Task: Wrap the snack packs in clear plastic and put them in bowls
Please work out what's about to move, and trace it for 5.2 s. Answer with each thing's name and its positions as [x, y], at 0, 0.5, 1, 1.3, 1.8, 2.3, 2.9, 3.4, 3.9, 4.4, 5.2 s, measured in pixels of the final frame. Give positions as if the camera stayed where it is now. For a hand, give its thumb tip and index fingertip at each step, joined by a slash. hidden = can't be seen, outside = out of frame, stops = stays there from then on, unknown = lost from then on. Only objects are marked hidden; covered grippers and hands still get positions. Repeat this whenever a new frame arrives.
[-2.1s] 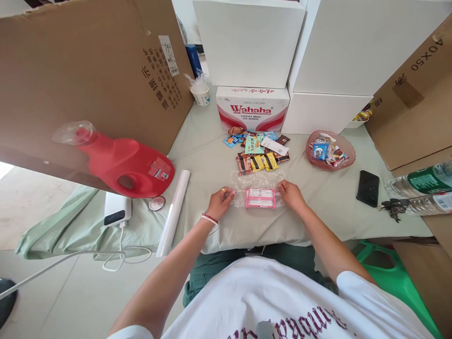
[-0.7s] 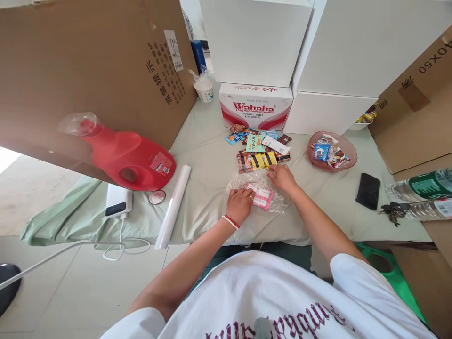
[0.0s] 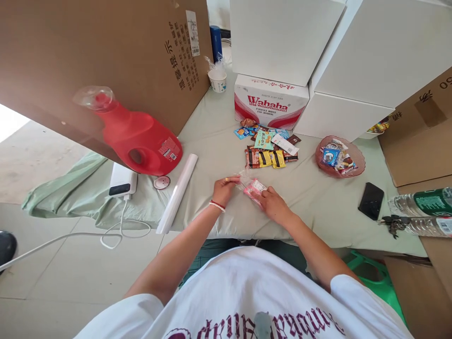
pink snack pack: [256, 191] [255, 190] [262, 191] [262, 196] [260, 194] [251, 188] [259, 188] [278, 199] [346, 153] stops
clear plastic sheet: [254, 188] [252, 186] [262, 191] [264, 197] [261, 194] [251, 188] [259, 188] [278, 199] [346, 153] stops
left hand: [235, 182]/[241, 181] [251, 176]/[230, 166] [264, 196]/[265, 193] [263, 212]/[267, 195] [261, 211]/[267, 195] [245, 217]/[254, 202] [236, 202]/[236, 197] [267, 204]/[264, 199] [217, 227]/[213, 229] [209, 223]/[209, 223] [218, 113]/[220, 112]
right hand: [259, 201]/[251, 193] [260, 202]/[249, 193] [262, 208]/[253, 203] [278, 210]/[273, 206] [272, 197]/[276, 200] [255, 189]/[256, 189] [258, 186]/[260, 190] [290, 198]/[290, 189] [347, 145]/[351, 155] [337, 168]/[332, 168] [291, 194]/[293, 180]

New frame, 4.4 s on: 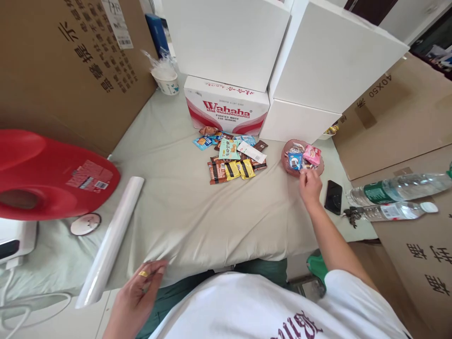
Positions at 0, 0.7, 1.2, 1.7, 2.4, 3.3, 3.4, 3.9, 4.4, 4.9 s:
white paper bowl: [168, 84] [168, 84] [167, 96] [167, 109] [233, 208] [232, 204] [231, 207] [232, 206] [240, 216] [242, 214]
wad of clear plastic: [164, 70] [164, 70] [161, 83] [158, 98] [233, 206] [285, 135] [288, 121] [275, 138] stops
left hand: [166, 268]/[169, 265] [171, 121]/[175, 120] unknown
right hand: [305, 173]/[301, 173] [266, 205]/[266, 190] unknown

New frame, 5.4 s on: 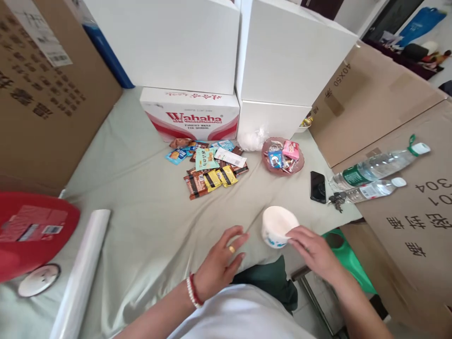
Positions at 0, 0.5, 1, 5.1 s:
white paper bowl: [279, 227] [327, 124] [310, 134] hidden
left hand: [235, 251]/[244, 238] [166, 271]/[177, 248] [166, 271]/[176, 248] unknown
right hand: [293, 241]/[284, 238] [333, 123]/[335, 118] [321, 153]/[322, 153] unknown

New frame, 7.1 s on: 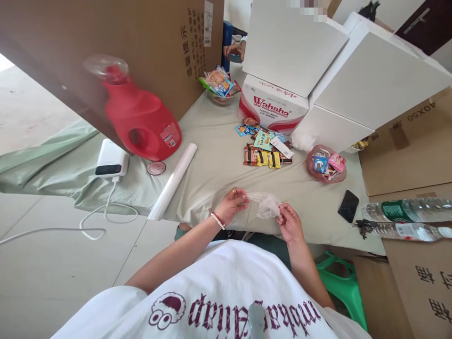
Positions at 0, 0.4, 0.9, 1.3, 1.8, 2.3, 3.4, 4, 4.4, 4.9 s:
clear plastic sheet: [268, 205] [257, 199] [258, 210] [252, 211] [257, 208] [251, 208] [269, 202] [266, 202] [269, 205] [258, 205]
left hand: [248, 196]/[243, 193] [254, 202]/[251, 200] [250, 204]/[245, 201] [237, 208]/[231, 197] [220, 212]/[227, 219] [232, 213]/[244, 202] [257, 212]/[263, 207] [242, 205]/[238, 211] [238, 205]/[248, 195] [247, 207]/[244, 190]
right hand: [280, 206]/[281, 207] [268, 207]/[265, 206] [276, 209]/[274, 204] [268, 200]/[265, 202] [282, 202]/[276, 204] [272, 206]/[267, 208] [284, 205]/[278, 208] [286, 207]/[280, 210] [290, 213]/[287, 214] [270, 201]/[266, 195]

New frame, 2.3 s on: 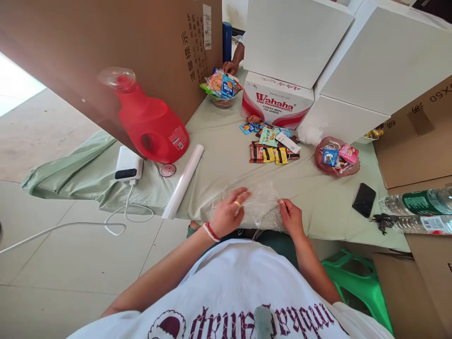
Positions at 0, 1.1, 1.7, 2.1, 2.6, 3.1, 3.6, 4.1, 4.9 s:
clear plastic sheet: [258, 203] [276, 197] [272, 198] [276, 201] [266, 201] [268, 193] [272, 193] [274, 193] [268, 195]
left hand: [240, 209]/[252, 198] [265, 208]/[271, 203] [250, 202]/[247, 208] [247, 202]/[255, 191] [255, 204]/[251, 187] [248, 192]/[246, 180] [252, 178]/[250, 181] [254, 188]/[259, 184] [252, 194]/[251, 180]
right hand: [280, 201]/[276, 204] [293, 201]/[287, 203] [295, 202]/[289, 206] [300, 209]/[297, 209] [278, 197]/[274, 191] [258, 200]/[253, 196] [257, 200]/[255, 188] [251, 200]/[250, 190] [273, 152]/[272, 153]

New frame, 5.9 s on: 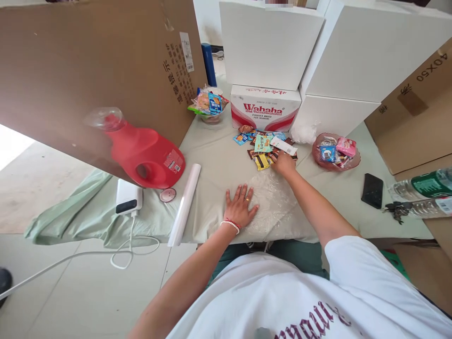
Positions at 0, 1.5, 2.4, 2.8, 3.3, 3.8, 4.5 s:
clear plastic sheet: [271, 202] [271, 202] [269, 197] stops
brown snack pack: [275, 162] [269, 197] stops
yellow snack pack: [275, 158] [271, 202] [270, 205] [271, 204] [263, 201] stops
left hand: [257, 206]/[252, 189] [247, 206]/[247, 192] [239, 188]/[236, 186] [254, 206]/[261, 198] [255, 205]/[262, 202] [248, 193]/[251, 192] [253, 198]/[250, 198]
right hand: [272, 165]/[278, 156] [277, 205]/[270, 188] [289, 183]/[286, 182] [266, 180]/[266, 174] [269, 204]/[264, 205] [270, 200]/[264, 202] [273, 202]/[265, 199]

